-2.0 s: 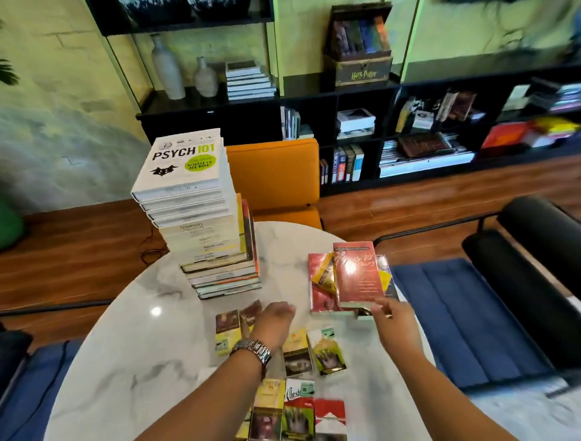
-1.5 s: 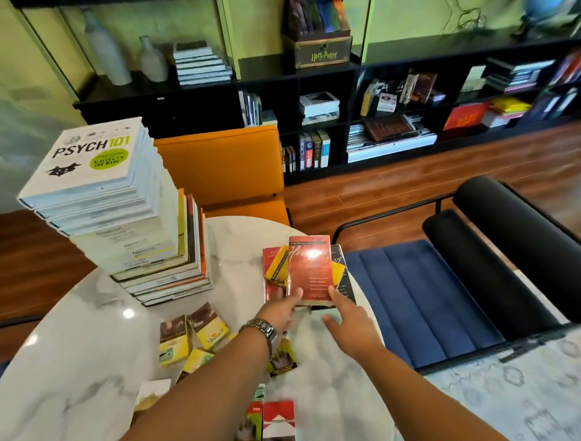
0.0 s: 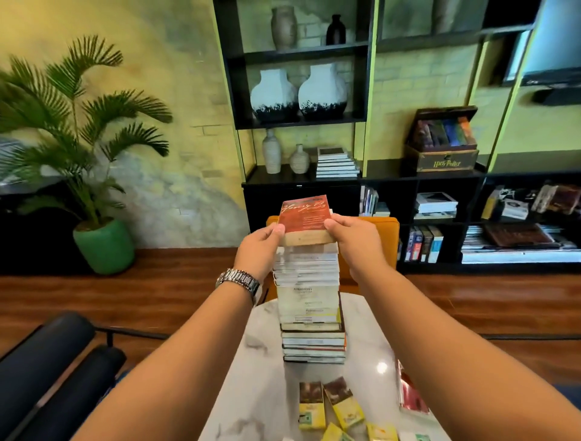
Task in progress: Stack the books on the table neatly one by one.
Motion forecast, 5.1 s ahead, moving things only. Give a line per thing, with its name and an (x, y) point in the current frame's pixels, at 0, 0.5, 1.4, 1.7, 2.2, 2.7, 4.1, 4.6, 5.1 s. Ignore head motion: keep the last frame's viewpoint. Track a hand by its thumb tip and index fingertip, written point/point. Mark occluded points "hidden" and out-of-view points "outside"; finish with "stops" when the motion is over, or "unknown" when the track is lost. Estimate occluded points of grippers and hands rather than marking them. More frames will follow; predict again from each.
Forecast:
red-orange Henry VI paperback: (305, 218) (304, 221) (309, 238) stops
yellow Tempest paperback: hidden hidden (444, 377) (445, 386) (441, 401) (419, 366) (304, 210) (308, 220) (308, 220)
left hand: (281, 223)/(286, 233) (283, 230)/(279, 224) (428, 409)/(409, 385) (444, 430)/(422, 412) (454, 427)/(439, 426) (411, 395)/(401, 376) (276, 209)/(289, 226) (306, 233)/(293, 210) (395, 339)/(382, 312)
right hand: (328, 219)/(323, 213) (323, 228)/(324, 223) (476, 405)/(477, 388) (470, 425)/(472, 420) (479, 436)/(476, 423) (458, 404)/(453, 386) (323, 214)/(325, 212) (349, 223)/(334, 232) (431, 369)/(423, 367)

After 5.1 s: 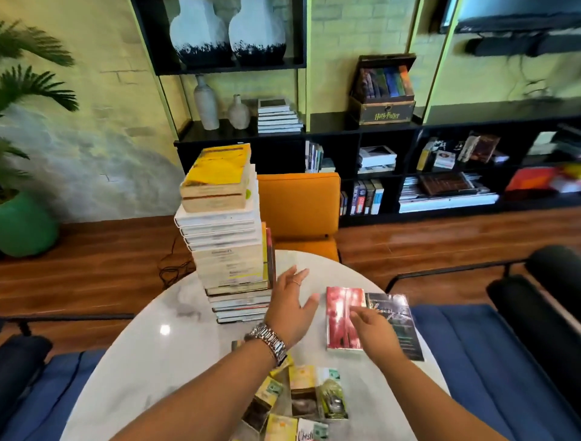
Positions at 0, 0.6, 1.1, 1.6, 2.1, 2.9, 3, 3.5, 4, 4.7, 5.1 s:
red Romeo and Juliet / West Side Story paperback: (344, 316) (344, 316) (345, 322) (333, 313) (302, 224) (218, 162) (217, 161) (217, 158) (218, 158) (218, 169) (218, 169)
left hand: (316, 292)/(306, 267) (355, 353)/(347, 345) (341, 340)/(330, 343) (320, 341)/(320, 342) (275, 258)/(277, 241) (185, 174)/(197, 173) (188, 176)/(197, 173) (187, 174)/(183, 164) (190, 175)/(181, 163) (330, 280)/(323, 261) (378, 345)/(356, 325)
right hand: (351, 314)/(346, 312) (365, 371)/(369, 340) (361, 374)/(364, 347) (351, 350)/(351, 337) (327, 267)/(330, 241) (230, 158)/(235, 155) (224, 164)/(237, 149) (227, 180)/(232, 160) (229, 180)/(236, 159) (369, 303)/(365, 294) (401, 358)/(403, 343)

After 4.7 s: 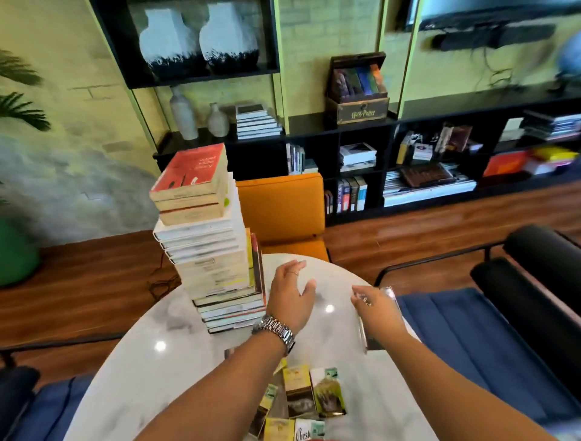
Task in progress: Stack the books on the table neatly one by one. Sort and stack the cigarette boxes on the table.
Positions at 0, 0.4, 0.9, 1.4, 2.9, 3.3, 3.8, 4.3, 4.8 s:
dark green Henry VI paperback: (377, 327) (386, 316) (379, 323) (356, 331) (164, 139) (180, 153) (184, 157) stops
left hand: (313, 279)/(305, 261) (366, 337)/(345, 321) (365, 350)/(353, 352) (339, 349)/(342, 360) (127, 156)/(147, 170) (144, 164)/(160, 169) (147, 166)/(155, 166) (177, 255)/(182, 239) (187, 412)/(188, 385)
right hand: (354, 298)/(350, 289) (390, 348)/(391, 333) (381, 358)/(381, 344) (372, 360)/(369, 354) (199, 139)/(199, 162) (204, 152)/(202, 171) (204, 158)/(209, 157) (212, 251)/(221, 238) (262, 404)/(262, 394)

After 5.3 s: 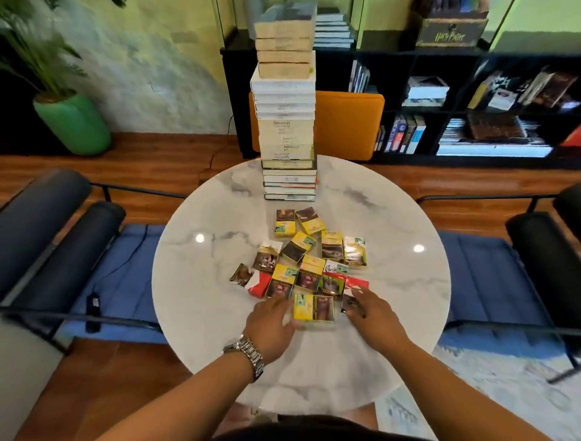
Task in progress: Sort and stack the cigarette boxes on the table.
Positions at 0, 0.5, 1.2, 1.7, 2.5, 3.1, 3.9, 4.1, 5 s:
yellow Camel pack with green stamp: (313, 307) (309, 323) (288, 342) (280, 342) hidden hidden hidden hidden hidden
red Marlboro pack with eye picture: (354, 294) (364, 324) (346, 345) (296, 336) (294, 350) (294, 350) (294, 350) (294, 350) hidden
Chesterfield pack with green picture: (333, 278) (333, 278) (333, 278) (333, 278) (335, 280) (339, 313) (296, 324) (288, 332) hidden
red Marlboro pack with brown picture: (251, 279) (251, 279) (251, 279) (251, 279) (254, 284) (244, 309) (223, 334) (230, 333) (287, 336)
left hand: (297, 317)/(293, 293) (337, 363)/(331, 326) (287, 359)/(271, 327) (269, 341)/(275, 330) (249, 290)/(249, 263) (248, 318)/(235, 295) (214, 330)/(211, 326) (221, 332)/(221, 329) (276, 324)/(271, 322)
right hand: (347, 309)/(348, 289) (363, 346)/(362, 336) (341, 345)/(342, 316) (295, 327)/(295, 313) (327, 285)/(341, 264) (330, 323)/(350, 291) (301, 312)/(300, 303) (292, 319)/(292, 311) (302, 311)/(312, 303)

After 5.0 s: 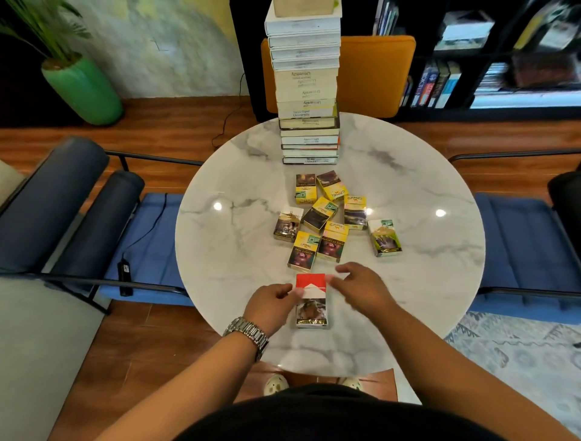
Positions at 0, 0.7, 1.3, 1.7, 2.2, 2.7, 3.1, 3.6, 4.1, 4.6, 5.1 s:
red Marlboro pack with brown picture: (311, 299) (362, 147) stops
white and lime pack with foot picture: (384, 236) (375, 255) (360, 255) (316, 295) (364, 140) stops
yellow Camel pack with mouth picture and green stamp: (303, 250) (305, 246) (274, 268) (265, 275) (301, 278) (314, 297) (315, 291) (314, 291) (317, 286) (386, 244) (428, 184)
left hand: (300, 287)/(294, 285) (317, 264)/(297, 248) (273, 282)/(261, 272) (257, 285)/(249, 276) (288, 291)/(285, 272) (300, 299)/(302, 293) (301, 293)/(300, 286) (307, 295)/(307, 298) (307, 291)/(316, 300) (384, 247)/(385, 260) (432, 179)/(428, 199)
right hand: (326, 275)/(335, 267) (372, 266)/(377, 230) (368, 246)/(373, 234) (322, 286)/(321, 272) (316, 273)/(321, 272) (321, 297)/(332, 285) (319, 292)/(325, 288) (317, 291)/(319, 292) (322, 281)/(311, 288) (391, 241)/(379, 247) (431, 182)/(419, 190)

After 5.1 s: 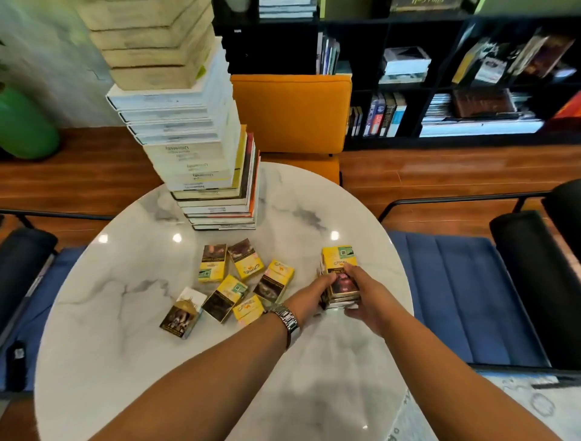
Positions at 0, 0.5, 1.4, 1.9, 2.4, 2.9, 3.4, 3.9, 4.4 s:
yellow Camel pack with mouth picture and green stamp: (340, 270) (298, 203) (277, 184) stops
yellow Camel pack with dark picture and green stamp: (225, 298) (225, 298) (225, 298) (231, 291) (213, 356) (178, 410) hidden hidden hidden
yellow Camel pack with eye picture: (273, 281) (273, 281) (273, 281) (271, 286) (267, 307) (196, 395) (195, 392) stops
yellow Camel pack with mouth picture: (249, 312) (249, 312) (249, 312) (249, 312) (249, 312) (249, 312) (249, 312) (259, 353) (265, 367)
white and gold cigarette pack: (183, 313) (183, 313) (183, 313) (183, 313) (183, 313) (183, 313) (183, 313) (190, 310) (157, 325)
left hand: (338, 274)/(343, 287) (293, 197)/(300, 223) (245, 222)/(250, 226) (232, 298)/(221, 278) (199, 368)/(204, 345) (161, 405)/(178, 406) (163, 398)/(167, 385) (191, 318)/(174, 310) (148, 334)/(144, 315)
right hand: (344, 268)/(333, 274) (301, 200)/(292, 211) (291, 176)/(293, 191) (254, 299)/(286, 272) (266, 312)/(277, 295) (193, 401)/(192, 378) (189, 380)/(208, 354) (242, 370)/(255, 342) (255, 369)/(251, 332)

